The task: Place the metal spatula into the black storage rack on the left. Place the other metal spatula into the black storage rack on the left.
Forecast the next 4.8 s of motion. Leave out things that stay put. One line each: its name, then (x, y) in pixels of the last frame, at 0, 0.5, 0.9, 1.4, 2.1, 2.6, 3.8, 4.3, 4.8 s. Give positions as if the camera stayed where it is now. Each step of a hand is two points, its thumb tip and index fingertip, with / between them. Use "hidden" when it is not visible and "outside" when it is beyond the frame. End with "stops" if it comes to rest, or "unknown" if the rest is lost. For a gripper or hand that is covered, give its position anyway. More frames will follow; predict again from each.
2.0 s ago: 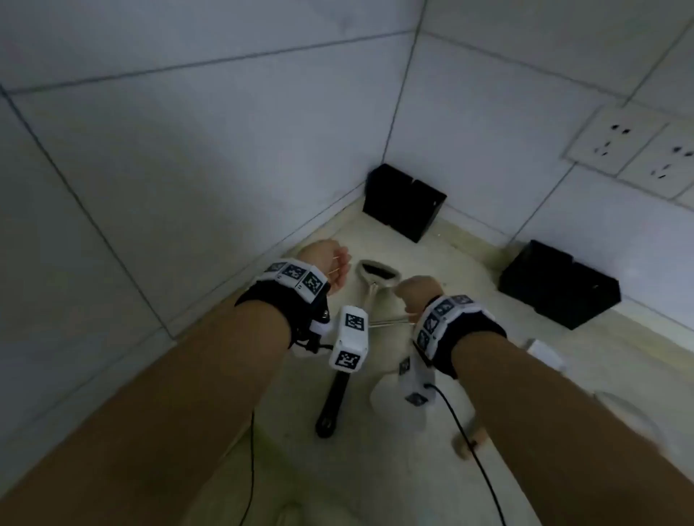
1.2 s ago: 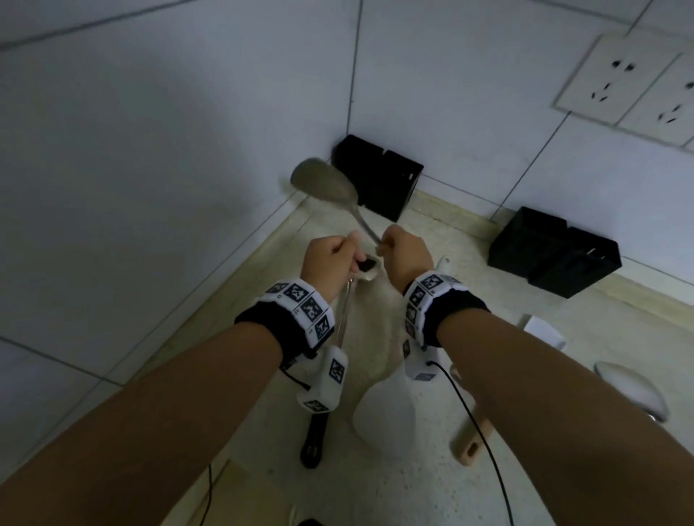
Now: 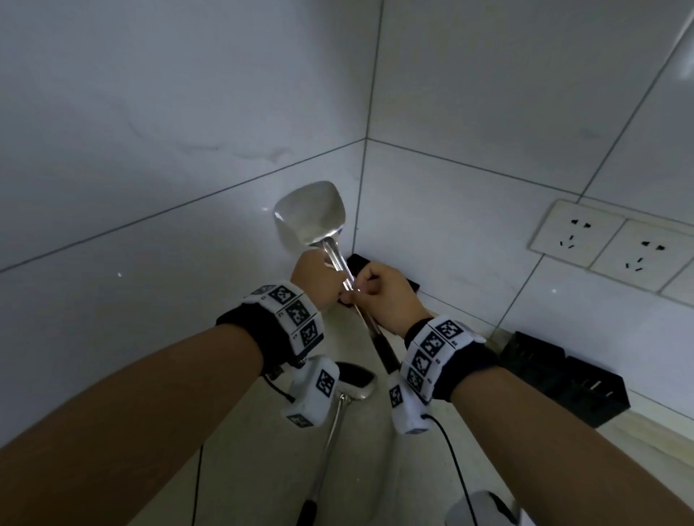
steel spatula with brown handle: (345, 277) (402, 184) (387, 170) (384, 155) (394, 172) (385, 201) (371, 216) stops
steel spatula with black handle: (326, 453) (326, 453) (326, 453) (326, 453) (326, 453) (326, 453) (326, 453) (326, 453) (312, 495)
left hand: (339, 276)/(343, 282) (352, 218)/(354, 218) (367, 249)/(366, 238) (366, 241)/(365, 235) (355, 291)/(354, 266) (350, 290)/(354, 267) (350, 288)/(355, 259) (371, 380)/(366, 364) (353, 405)/(353, 374)
right hand: (347, 295)/(362, 292) (391, 202)/(385, 202) (377, 183)/(369, 191) (368, 166)/(361, 171) (385, 180)/(375, 186) (375, 211)/(370, 217) (363, 236)/(368, 252) (373, 324)/(368, 322) (380, 415)/(382, 383)

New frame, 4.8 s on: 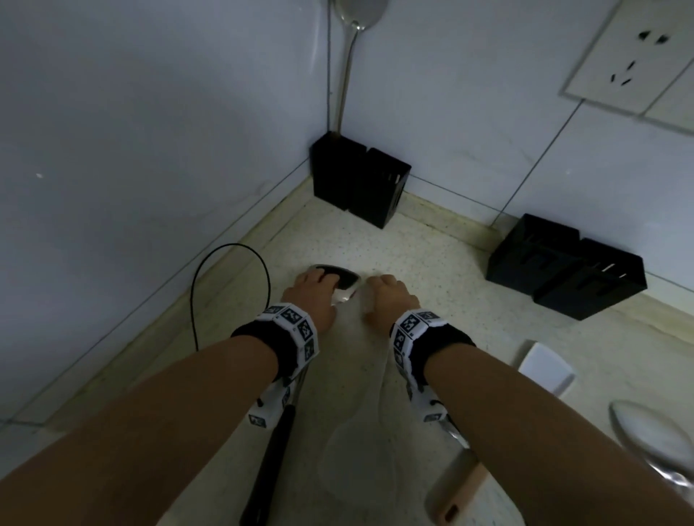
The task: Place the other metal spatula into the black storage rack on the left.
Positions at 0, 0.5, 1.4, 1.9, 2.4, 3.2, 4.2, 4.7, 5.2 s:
steel spatula with black handle: (296, 390) (300, 334) outside outside (384, 62) (406, 81) (418, 83) (409, 75) (411, 78)
left hand: (334, 304)/(334, 272) (312, 269)/(319, 275) (354, 143)/(354, 148) (368, 191)/(365, 169) (369, 200)/(369, 161) (364, 204)/(369, 168) (367, 197)/(370, 165) stops
right hand: (365, 313)/(367, 280) (380, 310)/(381, 294) (445, 10)/(451, 9) (405, 57)/(401, 55) (386, 111)/(385, 121) (396, 119)/(387, 122) (389, 118)/(396, 119) (399, 109)/(393, 119) (401, 110)/(395, 126)

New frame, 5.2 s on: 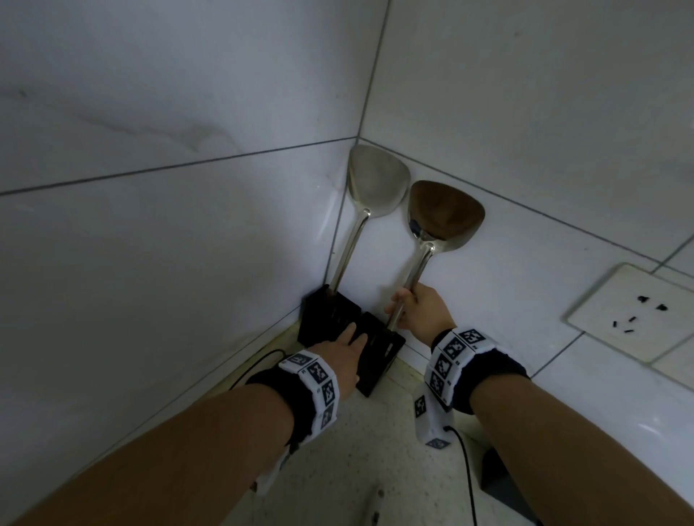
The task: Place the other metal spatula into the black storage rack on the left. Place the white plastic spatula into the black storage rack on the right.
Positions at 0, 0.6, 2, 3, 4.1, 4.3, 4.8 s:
white plastic spatula: (374, 510) (374, 510) outside outside (559, 396) (559, 392) (597, 415)
left hand: (357, 369)/(365, 327) (364, 370)/(374, 334) outside outside (569, 519)/(559, 470) (568, 517)/(560, 469) (575, 524)/(559, 473)
right hand: (401, 289)/(393, 302) (395, 292)/(399, 308) outside outside (548, 422)/(577, 451) (547, 423)/(579, 446) (577, 432)/(598, 460)

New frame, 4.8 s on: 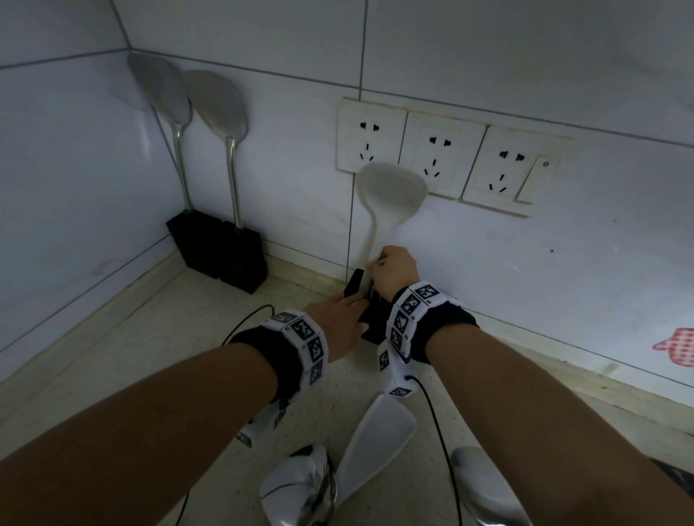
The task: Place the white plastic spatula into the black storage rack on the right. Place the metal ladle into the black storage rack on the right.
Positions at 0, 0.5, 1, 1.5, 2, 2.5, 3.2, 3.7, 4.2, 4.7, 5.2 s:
shiny steel ladle with black handle: (312, 508) (312, 508) (312, 508) outside (400, 400) (371, 378) (455, 141) (398, 211) (399, 220) (407, 223) (414, 232)
left hand: (366, 320)/(368, 294) (374, 334)/(380, 297) (375, 503)/(386, 447) (358, 479)/(349, 433) (372, 400)/(369, 421) (367, 448)/(370, 453) (345, 319)/(349, 280) (357, 331)/(367, 292) (364, 337)/(370, 291) (362, 341)/(368, 294) (370, 340)/(372, 330)
right hand: (378, 260)/(380, 271) (425, 266)/(417, 268) (411, 469)/(410, 467) outside (414, 326)/(372, 338) (365, 323)/(353, 334) (452, 144)/(440, 148) (398, 221)/(390, 234) (398, 229)/(389, 243) (396, 246)/(404, 267) (434, 316)/(439, 312)

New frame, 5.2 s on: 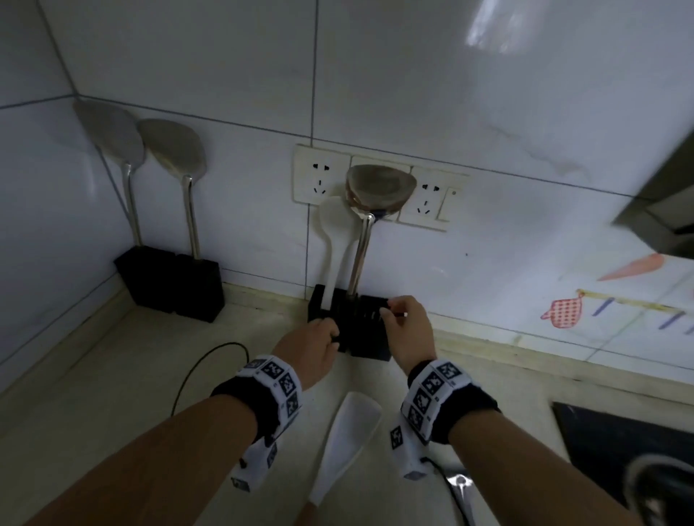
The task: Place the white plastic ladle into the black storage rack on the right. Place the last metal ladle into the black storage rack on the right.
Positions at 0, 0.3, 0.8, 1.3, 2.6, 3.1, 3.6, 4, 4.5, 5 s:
white ladle with wooden handle: (323, 483) (331, 467) (360, 471) (415, 351) (387, 284) (384, 270) stops
steel ladle with dark handle: (463, 501) (463, 501) (463, 501) (463, 501) (463, 501) (463, 501) (463, 501) (463, 501) outside (528, 447)
left hand: (336, 339)/(335, 331) (344, 470)/(319, 442) (378, 455)/(364, 437) (387, 363)/(382, 362) (360, 340)/(365, 309) (357, 345)/(364, 313) (355, 366)/(376, 339) (421, 482)/(435, 464) outside/(433, 523) (388, 452)/(389, 428)
right hand: (385, 310)/(389, 307) (378, 417)/(378, 412) (379, 443)/(368, 451) (409, 322)/(416, 354) (393, 277)/(393, 275) (391, 264)/(389, 268) (422, 314)/(423, 308) (449, 416)/(452, 413) (452, 505)/(451, 495) (471, 355)/(456, 354)

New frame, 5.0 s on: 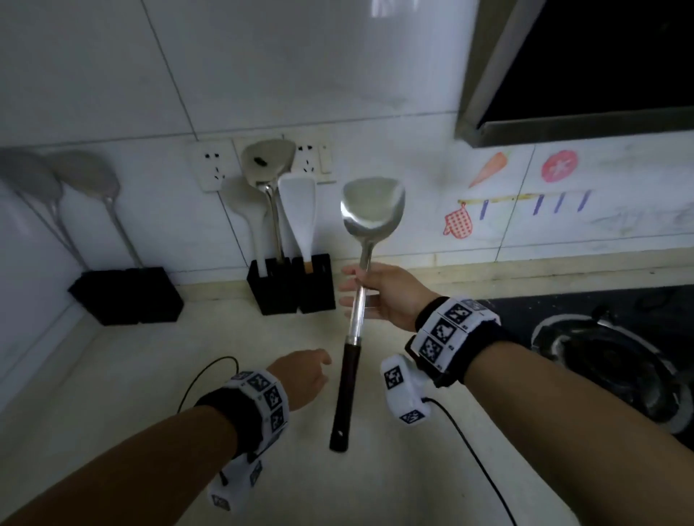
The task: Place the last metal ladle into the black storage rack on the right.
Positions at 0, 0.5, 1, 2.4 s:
steel ladle with dark handle: (359, 304) (331, 160) (322, 200) (324, 225)
left hand: (325, 371)/(328, 357) (280, 313)/(285, 301) (296, 301)/(300, 272) (298, 309)/(302, 282)
right hand: (355, 273)/(343, 274) (320, 161)/(312, 154) (314, 196)/(309, 193) (323, 232)/(326, 244)

